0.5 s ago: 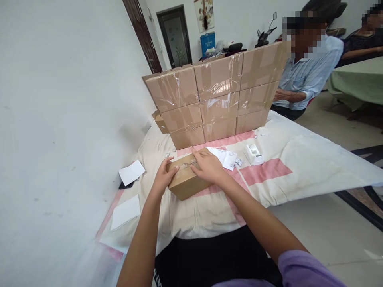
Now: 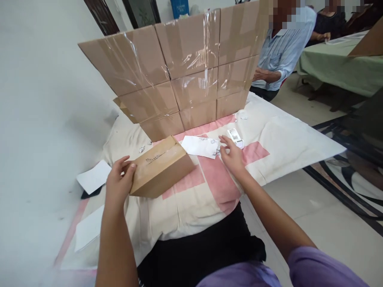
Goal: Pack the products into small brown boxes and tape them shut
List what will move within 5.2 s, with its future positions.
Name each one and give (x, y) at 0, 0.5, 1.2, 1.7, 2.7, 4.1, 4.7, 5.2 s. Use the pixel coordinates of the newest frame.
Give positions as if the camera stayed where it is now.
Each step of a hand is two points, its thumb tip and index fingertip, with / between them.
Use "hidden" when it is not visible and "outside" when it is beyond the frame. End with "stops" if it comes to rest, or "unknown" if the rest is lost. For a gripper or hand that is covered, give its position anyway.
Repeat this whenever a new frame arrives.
small brown box with tape marks: (160, 167) (163, 148) stops
right hand: (221, 146)/(220, 134) (213, 140)/(213, 131) (215, 139)/(212, 140) (215, 140)/(212, 143) (214, 139)/(211, 140) (210, 141)/(208, 142) (212, 141)/(209, 143) (212, 142)/(209, 139)

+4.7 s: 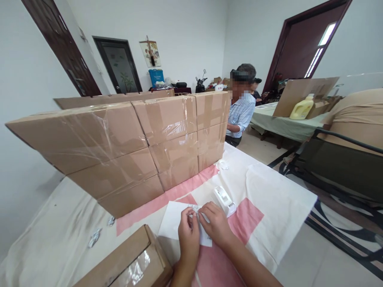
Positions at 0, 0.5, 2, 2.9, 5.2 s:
small brown box with tape marks: (129, 263) (129, 263) (129, 263) (129, 263) outside
small white sticker: (196, 210) (197, 211) (198, 213) (198, 217) (186, 217)
left hand: (194, 214)/(193, 211) (193, 213)/(196, 209) (199, 215)/(198, 223) (195, 217)/(194, 226) outside/(58, 276)
right hand: (201, 212)/(198, 215) (202, 213)/(197, 209) (201, 213)/(198, 218) (200, 216)/(197, 221) (194, 224)/(195, 230)

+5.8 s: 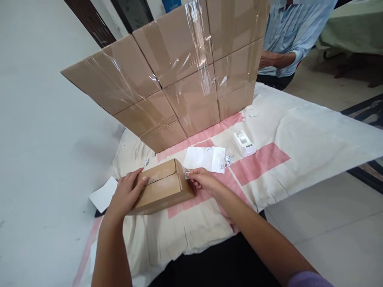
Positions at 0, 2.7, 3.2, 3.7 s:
small brown box with tape marks: (160, 187) (270, 80) stops
small white sticker: (187, 175) hidden (274, 85) (274, 85)
right hand: (182, 175)/(192, 178) (260, 93)/(289, 71) (203, 129)/(206, 126) (114, 134)/(115, 127)

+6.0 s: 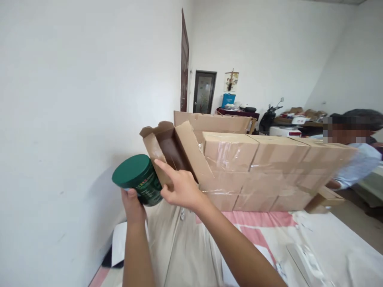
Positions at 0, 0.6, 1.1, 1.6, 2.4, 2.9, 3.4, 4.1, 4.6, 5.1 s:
small brown box with rounded flaps: (177, 158) outside outside outside outside outside outside outside outside outside
green jar: (139, 180) (152, 237) outside outside outside hidden hidden outside stops
white label sheet: (247, 265) (247, 265) (247, 265) (247, 265) (247, 265) (247, 265) (247, 265) (247, 265) (244, 273) (251, 247)
right hand: (166, 188)/(156, 161) outside/(221, 285) outside outside outside outside outside outside outside/(276, 284) (278, 259)/(272, 248)

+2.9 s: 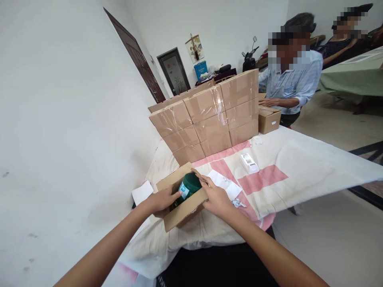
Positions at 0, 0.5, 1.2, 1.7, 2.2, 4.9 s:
white label sheet: (226, 185) (226, 185) (226, 185) (219, 188) (221, 172) (221, 175)
right hand: (206, 201)/(198, 181) (208, 200)/(201, 177) (201, 193)/(199, 173) (222, 195)/(226, 180) (224, 167)/(224, 164) (229, 176)/(230, 174)

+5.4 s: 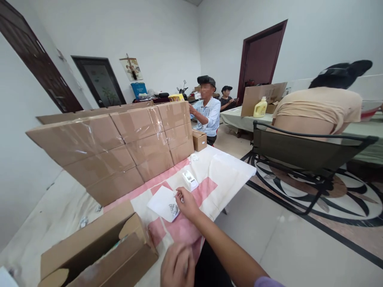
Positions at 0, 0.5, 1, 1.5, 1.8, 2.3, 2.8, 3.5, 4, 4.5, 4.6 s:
white label sheet: (165, 203) (163, 201) (163, 204) (162, 205) (162, 204) (167, 204) (168, 188) (166, 181) (166, 182) (170, 181) (170, 181)
small white sticker: hidden hidden hidden hidden (174, 205) (182, 193) (183, 189) (184, 188) (185, 189) (187, 188) (184, 195)
left hand: (186, 250)/(184, 239) (178, 220)/(177, 210) (179, 216)/(179, 217) (179, 220)/(180, 221) (179, 222)/(180, 222) (178, 221)/(182, 221) (181, 205)/(177, 198) (176, 171)/(171, 170) (178, 167)/(172, 168) (180, 210)/(184, 205) (138, 254)/(142, 253)
right hand: (177, 197)/(174, 192) (176, 198)/(173, 194) (179, 191)/(179, 190) (175, 204)/(171, 205) (174, 203)/(173, 205) (181, 193)/(180, 193) (183, 191)/(182, 190) (183, 190)/(182, 191) (184, 190)/(183, 190) (186, 190)/(184, 190) (180, 196)/(177, 194)

